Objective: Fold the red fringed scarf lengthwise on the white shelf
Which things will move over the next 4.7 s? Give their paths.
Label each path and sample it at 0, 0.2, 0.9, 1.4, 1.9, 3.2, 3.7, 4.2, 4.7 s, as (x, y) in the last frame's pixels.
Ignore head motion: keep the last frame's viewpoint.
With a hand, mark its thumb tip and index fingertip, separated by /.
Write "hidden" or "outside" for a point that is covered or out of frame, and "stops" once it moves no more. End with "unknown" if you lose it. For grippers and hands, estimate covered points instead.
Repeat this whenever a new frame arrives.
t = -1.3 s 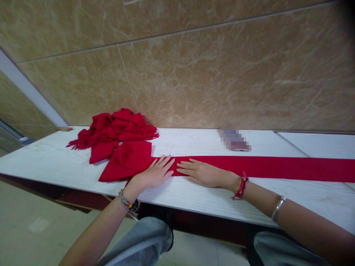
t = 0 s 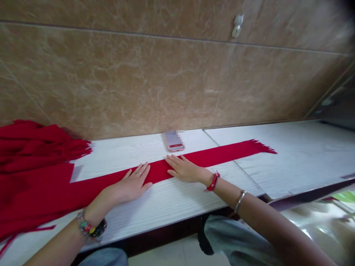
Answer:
left hand: (151, 183)/(149, 167) (150, 183)/(148, 167) (205, 165)/(204, 154) (206, 165)/(203, 154) (151, 186)/(151, 170) (108, 197)/(111, 179) (83, 216)/(95, 188) (58, 202)/(54, 184) outside/(25, 205)
right hand: (169, 173)/(166, 163) (206, 161)/(200, 158) (238, 149)/(231, 146) (225, 145)/(220, 139) (170, 173)/(163, 163) (125, 199)/(119, 183) (112, 205)/(105, 192) (74, 216)/(72, 198) (77, 212)/(74, 208)

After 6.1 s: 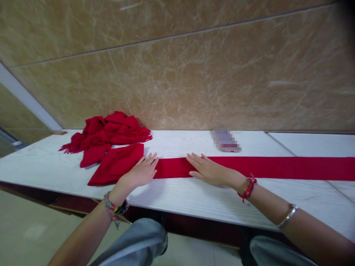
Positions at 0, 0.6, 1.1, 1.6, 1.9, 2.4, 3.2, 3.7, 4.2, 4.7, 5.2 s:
red fringed scarf: (216, 162) (216, 162) (216, 162) (216, 162) (216, 162) (216, 162) (227, 167) (232, 169) (231, 167) (224, 165) (210, 159)
left hand: (158, 170)/(160, 159) (180, 172)/(179, 160) (210, 167)/(212, 156) (208, 166)/(211, 157) (230, 170)/(238, 165) (253, 160)/(255, 160) (269, 156)/(265, 157) (278, 155)/(277, 157) (283, 153)/(282, 151) (280, 154)/(278, 150) (305, 154)/(298, 155)
right hand: (188, 175)/(184, 160) (233, 163)/(225, 154) (278, 165)/(265, 158) (338, 157)/(324, 150) (286, 171)/(274, 162) (304, 174)/(291, 174) (301, 174)/(300, 177) (303, 172)/(305, 176) (303, 169)/(300, 170) (299, 170)/(293, 170) (321, 172)/(313, 172)

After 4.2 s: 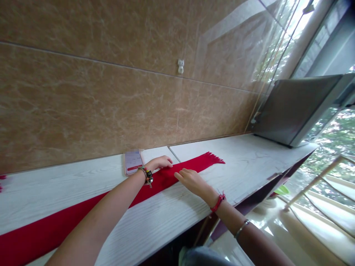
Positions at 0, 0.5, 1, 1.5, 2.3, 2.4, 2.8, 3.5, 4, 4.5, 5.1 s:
red fringed scarf: (141, 194) (133, 195) (118, 194) (144, 190) (156, 193) (157, 194) (157, 197) (125, 203) (125, 203) (125, 203) (123, 209)
left hand: (171, 167)/(173, 166) (164, 172)/(167, 167) (182, 165)/(180, 166) (180, 158)/(180, 156) (188, 161)/(192, 156) (189, 163)/(193, 158) (189, 173)/(191, 164) (178, 187)/(175, 171) (103, 220)/(112, 196) (105, 211)/(112, 200) (134, 194)/(136, 191)
right hand: (179, 178)/(178, 179) (174, 181)/(173, 182) (188, 176)/(186, 177) (191, 169)/(188, 172) (201, 167)/(193, 168) (202, 171)/(194, 172) (201, 173)/(193, 173) (194, 173)/(188, 168) (132, 212)/(129, 194) (127, 222)/(121, 215) (147, 211)/(143, 212)

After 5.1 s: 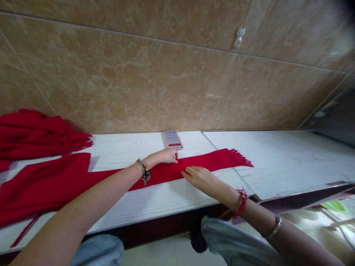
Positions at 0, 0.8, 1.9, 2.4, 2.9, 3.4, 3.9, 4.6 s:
red fringed scarf: (164, 173) (168, 163) (179, 158) (178, 159) (178, 159) (178, 162) (173, 162) (167, 170)
left hand: (176, 163)/(177, 161) (180, 151)/(182, 149) (232, 151)/(226, 144) (222, 157)/(224, 154) (220, 159)/(226, 151) (225, 157)/(225, 150) (218, 165)/(210, 151) (129, 163)/(130, 152)
right hand: (190, 177)/(186, 177) (194, 167)/(187, 163) (243, 156)/(232, 152) (244, 151)/(234, 149) (245, 154)/(236, 152) (228, 147)/(221, 143) (225, 155)/(219, 150) (175, 172)/(171, 160)

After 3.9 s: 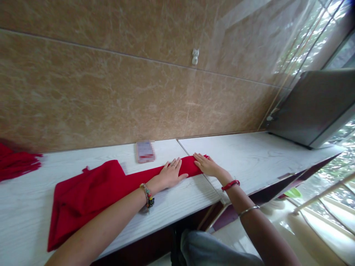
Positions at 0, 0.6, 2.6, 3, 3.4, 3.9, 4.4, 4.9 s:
red fringed scarf: (141, 178) (137, 188) (109, 199) (112, 198) (110, 197) (123, 189) stops
left hand: (188, 175)/(181, 161) (81, 189)/(89, 173) outside outside/(19, 196) outside (83, 214)/(96, 195) (99, 209)/(103, 188) (109, 201)/(114, 183)
right hand: (196, 164)/(191, 158) (141, 190)/(138, 177) (127, 196)/(111, 197) (123, 192)/(110, 190) (118, 209)/(107, 200) (119, 209)/(108, 204) (118, 203)/(121, 183) (149, 183)/(147, 175)

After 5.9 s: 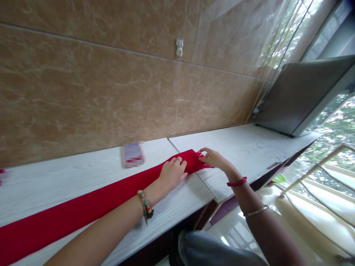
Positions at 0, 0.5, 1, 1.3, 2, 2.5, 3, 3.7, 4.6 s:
red fringed scarf: (114, 196) (114, 196) (114, 196) (114, 196) (114, 196) (111, 199) (112, 184) (151, 182) (131, 184)
left hand: (186, 173)/(184, 166) (188, 171)/(189, 169) (191, 175)/(184, 160) (159, 188)/(156, 171) (81, 221)/(94, 199) (111, 192)/(117, 187) (115, 169)/(120, 167) (190, 141)/(193, 139) (160, 179)/(171, 171)
right hand: (200, 158)/(198, 153) (202, 160)/(197, 154) (190, 164)/(185, 159) (184, 157)/(180, 149) (118, 212)/(109, 213) (115, 209)/(118, 212) (125, 190)/(119, 188) (206, 150)/(197, 148) (206, 155)/(197, 153)

